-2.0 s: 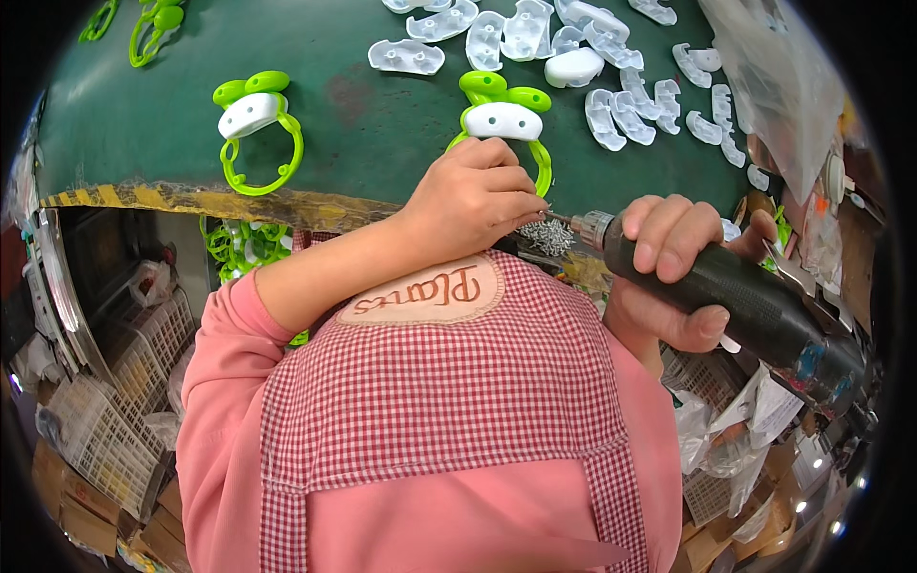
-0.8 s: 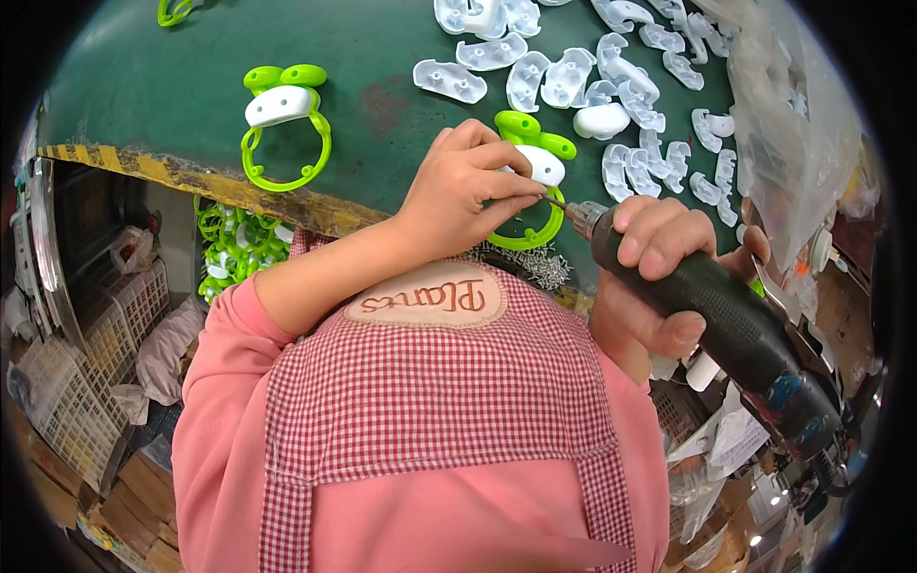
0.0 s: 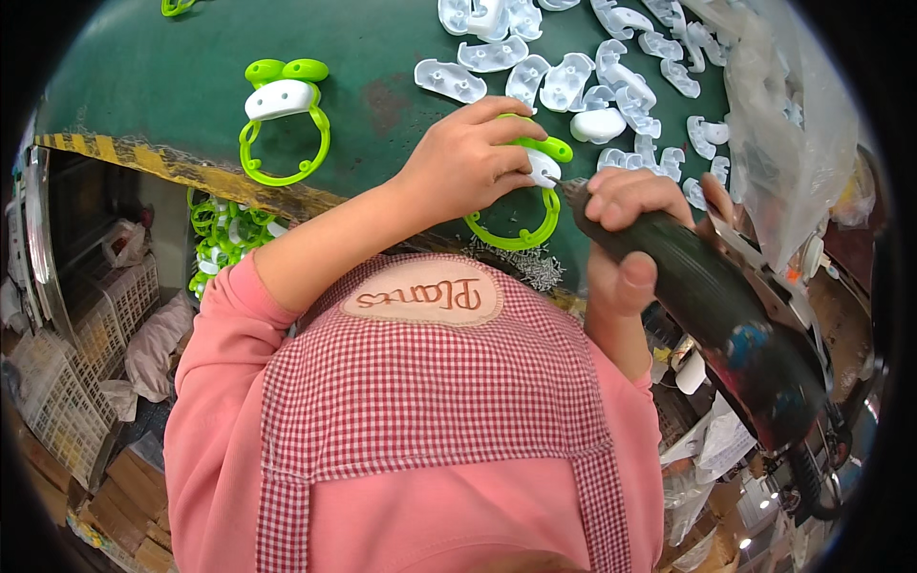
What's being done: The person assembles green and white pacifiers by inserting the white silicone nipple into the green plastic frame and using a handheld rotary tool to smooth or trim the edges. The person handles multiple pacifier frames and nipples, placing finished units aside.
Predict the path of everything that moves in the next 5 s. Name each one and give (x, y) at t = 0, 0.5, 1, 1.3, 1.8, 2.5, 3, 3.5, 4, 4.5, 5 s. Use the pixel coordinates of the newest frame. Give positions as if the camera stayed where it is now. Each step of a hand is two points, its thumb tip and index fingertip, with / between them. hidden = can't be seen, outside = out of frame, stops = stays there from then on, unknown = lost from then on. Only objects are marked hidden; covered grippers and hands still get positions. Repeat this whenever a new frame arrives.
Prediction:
black electric screwdriver: (702, 298) (707, 262) (717, 284) (721, 294) (719, 299) (715, 301) (705, 288) (675, 246) (718, 271) (656, 229) (661, 252)
left hand: (525, 174)/(522, 162) (523, 182)/(518, 171) (521, 206)/(531, 190) (522, 219)/(531, 205) (522, 219)/(534, 206) (522, 213)/(527, 201) (519, 195)/(524, 179) (522, 182)/(519, 173) (534, 195)/(548, 169) (520, 174)/(533, 144) (506, 193)/(509, 171)
right hand: (621, 274)/(630, 202) (662, 273)/(731, 147) (701, 336)/(765, 191) (709, 356)/(761, 193) (698, 353)/(755, 193) (672, 348)/(734, 198) (641, 269)/(686, 171) (581, 221)/(644, 130) (692, 320)/(725, 162) (544, 218)/(600, 108) (605, 264)/(632, 165)

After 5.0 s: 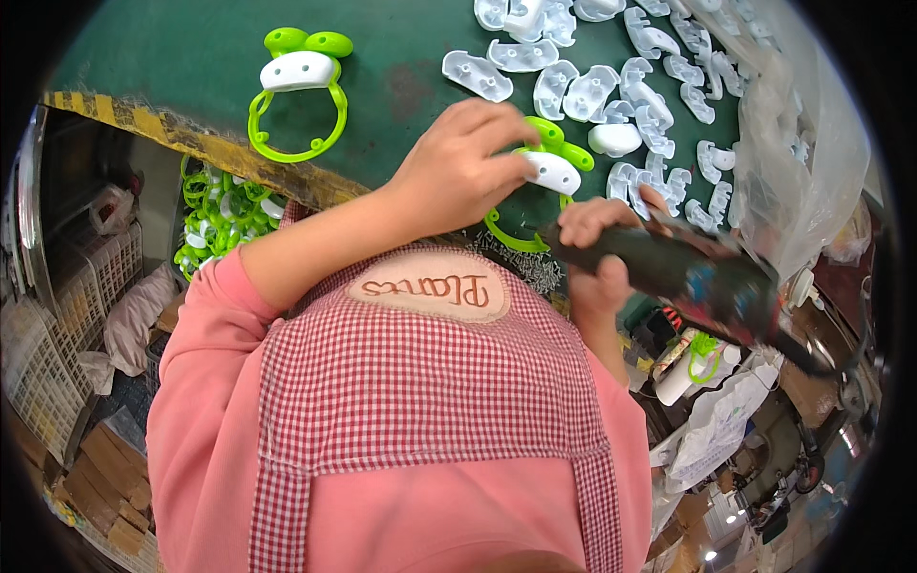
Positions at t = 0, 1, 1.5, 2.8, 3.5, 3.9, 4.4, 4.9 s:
black electric screwdriver: (671, 269) (736, 286) (713, 229) (730, 296) (693, 203) (702, 258) (607, 260) (662, 285)
left hand: (519, 193)/(526, 172) (562, 194)/(574, 165) (543, 189)/(560, 163) (540, 203)/(553, 179) (533, 190)/(544, 165) (500, 180)/(522, 141) (445, 211)/(456, 201) (467, 223)/(471, 204)
right hand: (618, 276)/(648, 182) (714, 327)/(738, 195) (628, 184)/(679, 129) (711, 338)/(754, 196) (582, 177)/(624, 92) (669, 268)/(659, 148) (534, 278)/(560, 155) (639, 330)/(672, 163)

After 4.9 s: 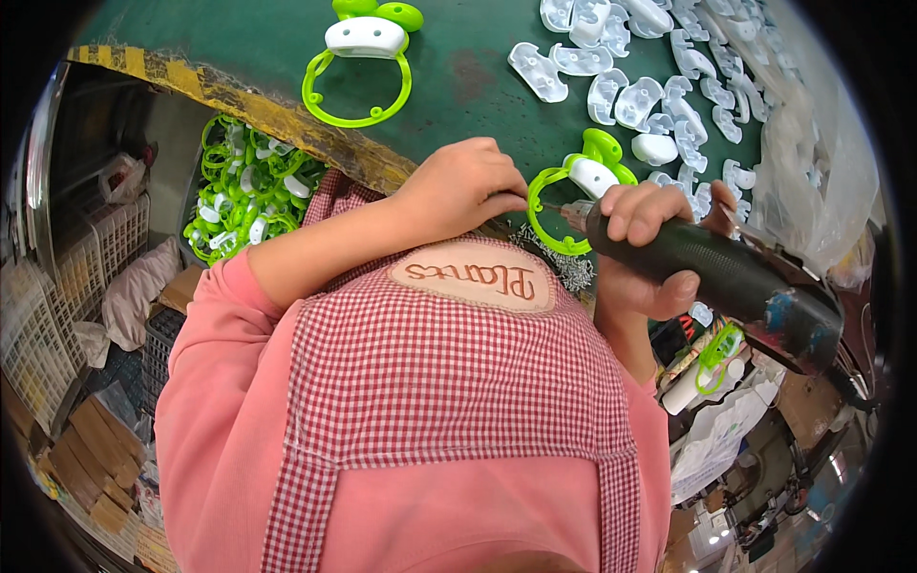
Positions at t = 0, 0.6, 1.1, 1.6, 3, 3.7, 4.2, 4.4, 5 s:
black electric screwdriver: (712, 275) (722, 253) (751, 249) (710, 218) (734, 314) (752, 210) (759, 197) (760, 228) (706, 200)
green ring toy with white cover: (361, 59) (361, 59) (534, 158) (536, 161) (549, 150) (549, 158) (551, 157) (551, 156) (541, 161)
left hand: (512, 211)/(518, 193) (509, 192)/(534, 151) (536, 163)/(546, 128) (539, 166)/(551, 133) (554, 234)/(558, 216) (558, 156)/(554, 144) (558, 153)/(558, 140) (561, 168)/(567, 150) (547, 154)/(561, 124)
right hand: (696, 313)/(720, 170) (679, 292)/(677, 134) (725, 241)/(754, 136) (627, 197)/(670, 112) (722, 382)/(773, 228) (689, 169)/(718, 103) (726, 186)/(738, 84) (750, 296)/(758, 136) (608, 184)/(646, 89)

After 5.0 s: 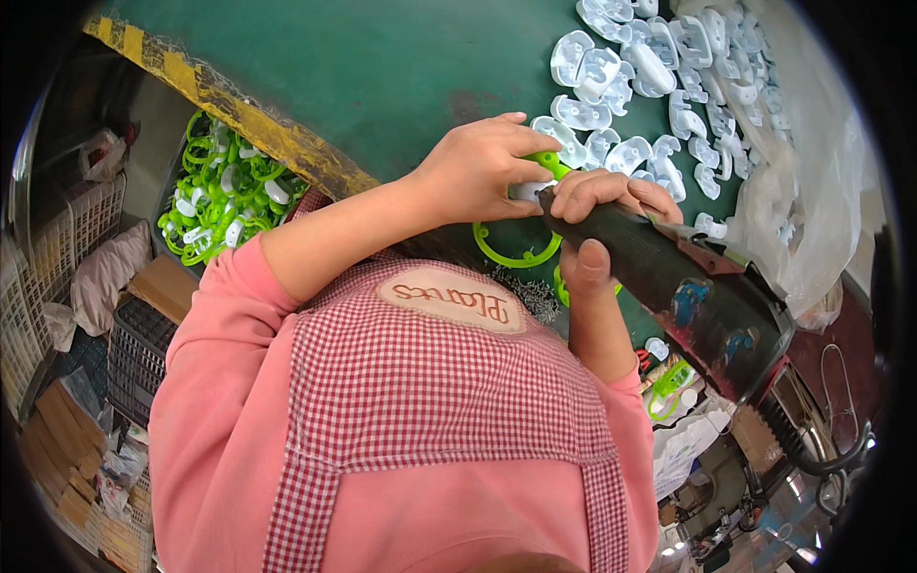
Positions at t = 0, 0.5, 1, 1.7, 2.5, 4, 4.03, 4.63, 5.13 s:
black electric screwdriver: (673, 284) (657, 310) (687, 350) (691, 257) (707, 331) hidden hidden hidden hidden
green ring toy with white cover: (570, 275) (570, 275) (570, 275) (570, 275) (570, 275) (216, 224) (218, 221) hidden hidden
green ring toy with white cover: (524, 206) (536, 221) (547, 218) (541, 222) (526, 217) (184, 227) (189, 228) (218, 252) hidden
left hand: (532, 199)/(549, 173) (536, 216)/(556, 189) (528, 264)/(541, 251) (530, 221)/(550, 197) (510, 193)/(527, 167) (197, 242)/(195, 242) (203, 243)/(202, 245) (213, 271)/(221, 273) (205, 210)/(198, 224)
right hand: (589, 264)/(640, 168) (611, 314)/(643, 220) (663, 411)/(713, 277) (612, 229)/(657, 151) (693, 310)/(722, 326) (492, 166)/(478, 140) (493, 167)/(478, 141) (498, 161)/(487, 142) (497, 164)/(488, 145)

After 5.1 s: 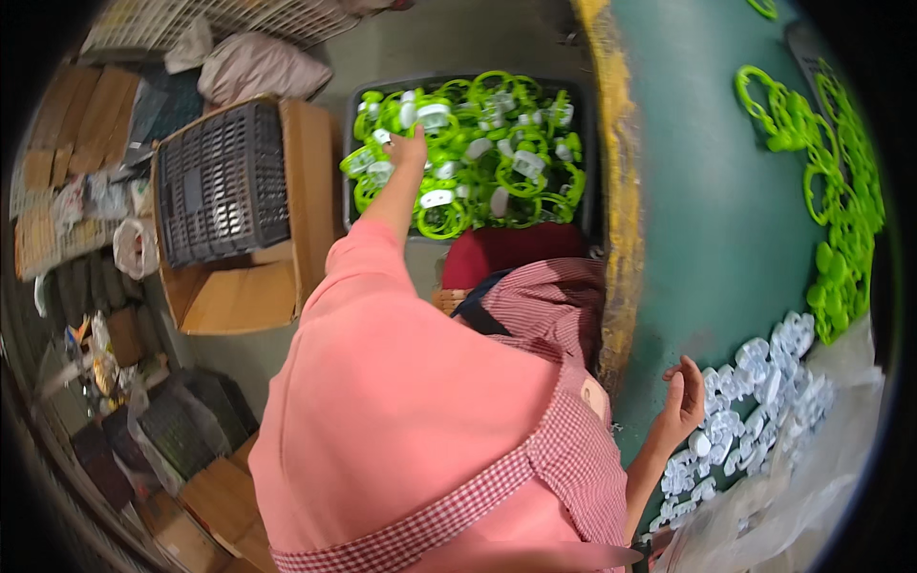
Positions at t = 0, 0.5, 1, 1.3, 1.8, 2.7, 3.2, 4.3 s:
green plastic ring frame: (801, 125) (801, 125) (797, 193) (757, 284) (741, 343) (719, 394) (696, 401) (683, 402)
green plastic ring frame: (765, 106) (765, 106) (732, 145) (699, 222) stops
green plastic ring frame: hidden (811, 126) (805, 180) (771, 263) (759, 267) stops
white plastic half shell: hidden hidden hidden hidden hidden (730, 407) (700, 398) (691, 397)
white plastic cover with holes: hidden hidden hidden hidden hidden hidden (731, 426) (693, 429)
left hand: (411, 133)/(388, 133) (617, 77)/(612, 43) (773, 199)/(780, 174) (734, 280)/(757, 262) (742, 321)/(748, 315) (741, 368)/(739, 363) (710, 387)/(713, 369) (706, 389)/(694, 372)
right hand: (676, 371)/(681, 355) (684, 396)/(688, 385) (674, 427)/(676, 418) (722, 367)/(740, 358) (739, 389)/(740, 362) (741, 416)/(732, 395) (698, 417)/(699, 396) (673, 432)/(695, 435)

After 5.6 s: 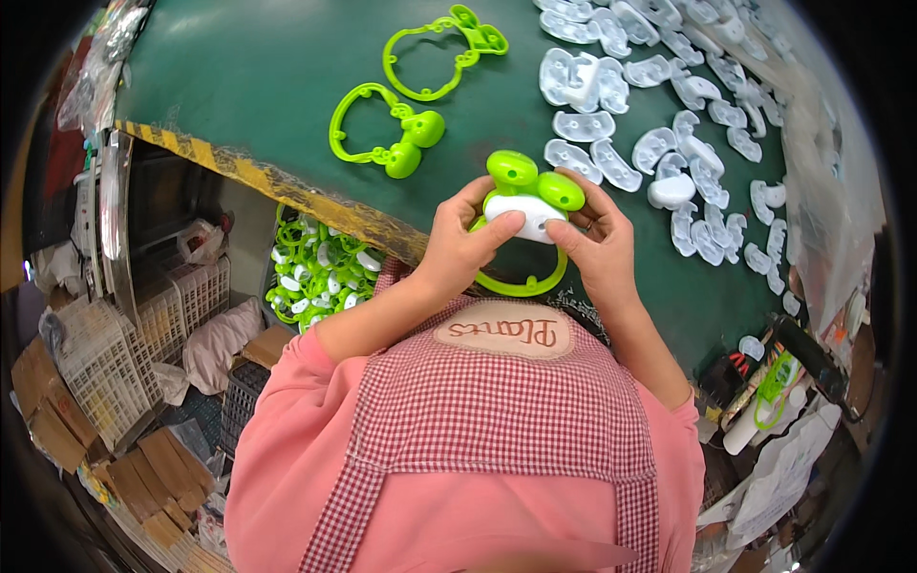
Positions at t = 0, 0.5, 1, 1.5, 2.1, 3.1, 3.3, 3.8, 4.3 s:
green plastic ring frame: (526, 229) (465, 168) (447, 155) stops
green plastic ring frame: (384, 130) (316, 113) (581, 229) (554, 217) (550, 201) (608, 209) (603, 213) (585, 221) (539, 232)
white plastic cover with holes: (524, 216) (462, 150) (441, 139) stops
white plastic half shell: hidden hidden (704, 94) (697, 84) (679, 164) (639, 178) (642, 198) (620, 217) (567, 221)
left hand: (522, 214)/(522, 187) (350, 143)/(336, 120) (564, 218)/(567, 156) (528, 166)/(547, 173) (532, 167)/(548, 154) (600, 185)/(607, 149) (596, 185)/(602, 149) (582, 201)/(582, 179) (529, 203)/(536, 189)
right hand: (548, 218)/(557, 171) (477, 153)/(505, 121) (602, 198)/(610, 138) (678, 92)/(688, 78) (661, 166)/(664, 143) (641, 177)/(626, 161) (632, 185)/(617, 174) (613, 222)/(604, 194) (606, 227)/(620, 203)

